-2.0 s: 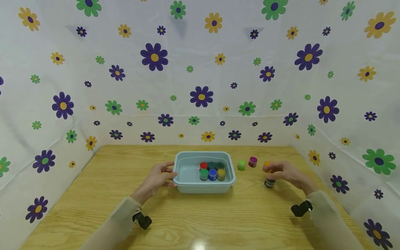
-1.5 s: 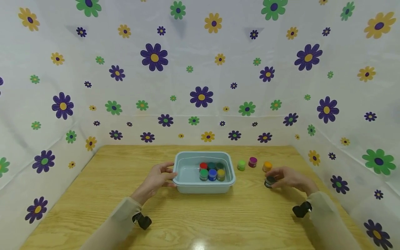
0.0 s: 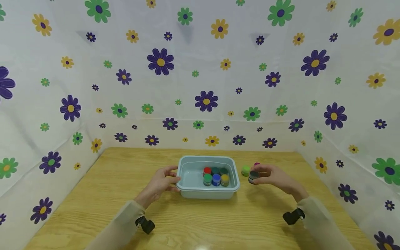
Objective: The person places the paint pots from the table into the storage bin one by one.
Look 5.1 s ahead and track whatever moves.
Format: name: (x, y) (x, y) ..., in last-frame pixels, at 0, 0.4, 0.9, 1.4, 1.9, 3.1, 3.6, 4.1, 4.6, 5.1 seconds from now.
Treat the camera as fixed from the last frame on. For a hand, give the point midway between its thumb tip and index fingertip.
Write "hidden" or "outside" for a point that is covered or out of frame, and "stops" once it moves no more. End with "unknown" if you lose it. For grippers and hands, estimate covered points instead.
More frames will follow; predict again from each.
black paint pot: (254, 177) (245, 173) (238, 171) (229, 167) (220, 166) (199, 170) stops
right hand: (251, 175) (243, 171) (236, 169) (228, 166) (218, 165) (197, 167) (196, 170) (198, 171) (199, 170) (200, 169)

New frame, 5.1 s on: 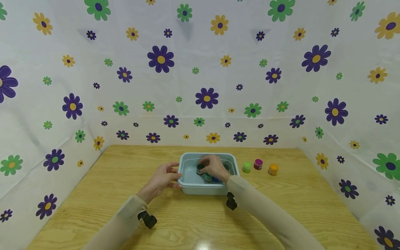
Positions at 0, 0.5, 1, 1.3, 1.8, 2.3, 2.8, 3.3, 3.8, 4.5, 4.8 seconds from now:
lime green paint pot: (247, 167) (247, 167) (247, 167) (247, 167) (247, 167) (247, 167) (247, 167) (246, 167) (245, 169) (242, 164) (241, 159)
right hand: (201, 166) (203, 162) (211, 157) (215, 155) (228, 152) (240, 155) (244, 159) (244, 163) (243, 166) (240, 161) (238, 156)

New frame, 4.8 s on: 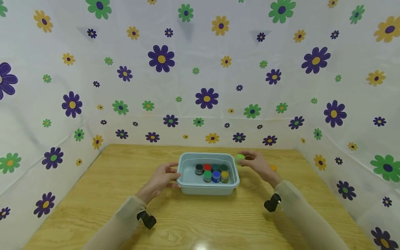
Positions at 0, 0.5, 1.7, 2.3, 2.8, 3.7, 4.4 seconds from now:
lime green paint pot: (240, 160) (230, 160) (203, 170) (199, 174) stops
right hand: (238, 156) (228, 156) (202, 168) (197, 171) (198, 173) (198, 173) (203, 168)

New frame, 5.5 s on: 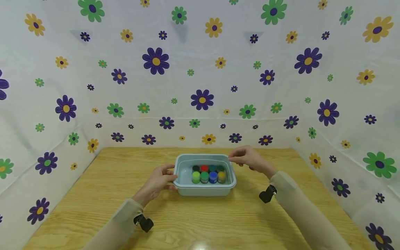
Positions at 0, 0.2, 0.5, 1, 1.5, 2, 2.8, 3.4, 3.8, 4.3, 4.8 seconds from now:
orange paint pot: (268, 170) (268, 170) (268, 170) (268, 170) (268, 170) (267, 170) (262, 172) (250, 169) (242, 166) (232, 163) (219, 167)
right hand: (229, 158) (237, 158) (246, 159) (258, 159) (263, 163) (261, 166) (258, 168) (247, 167) (239, 165) (229, 161) (216, 165)

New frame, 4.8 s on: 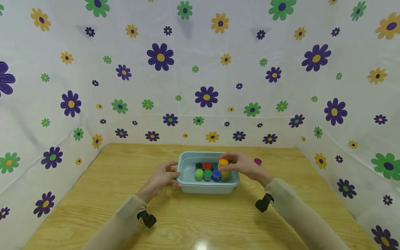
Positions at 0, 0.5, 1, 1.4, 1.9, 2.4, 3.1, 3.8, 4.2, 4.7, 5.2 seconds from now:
orange paint pot: (223, 165) (210, 169) (200, 169) (195, 169) (191, 168) stops
right hand: (220, 163) (206, 166) (198, 167) (193, 168) (189, 167) (191, 162) (191, 164) (191, 165) (192, 164) (195, 163) (199, 162)

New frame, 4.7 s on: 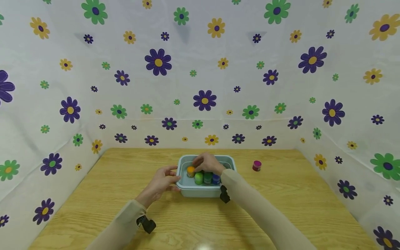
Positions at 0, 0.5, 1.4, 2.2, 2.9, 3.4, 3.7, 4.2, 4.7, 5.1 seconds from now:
right hand: (195, 166) (198, 165) (215, 162) (234, 157) (246, 157) (254, 160) (255, 160) (252, 162) (251, 163) (247, 162)

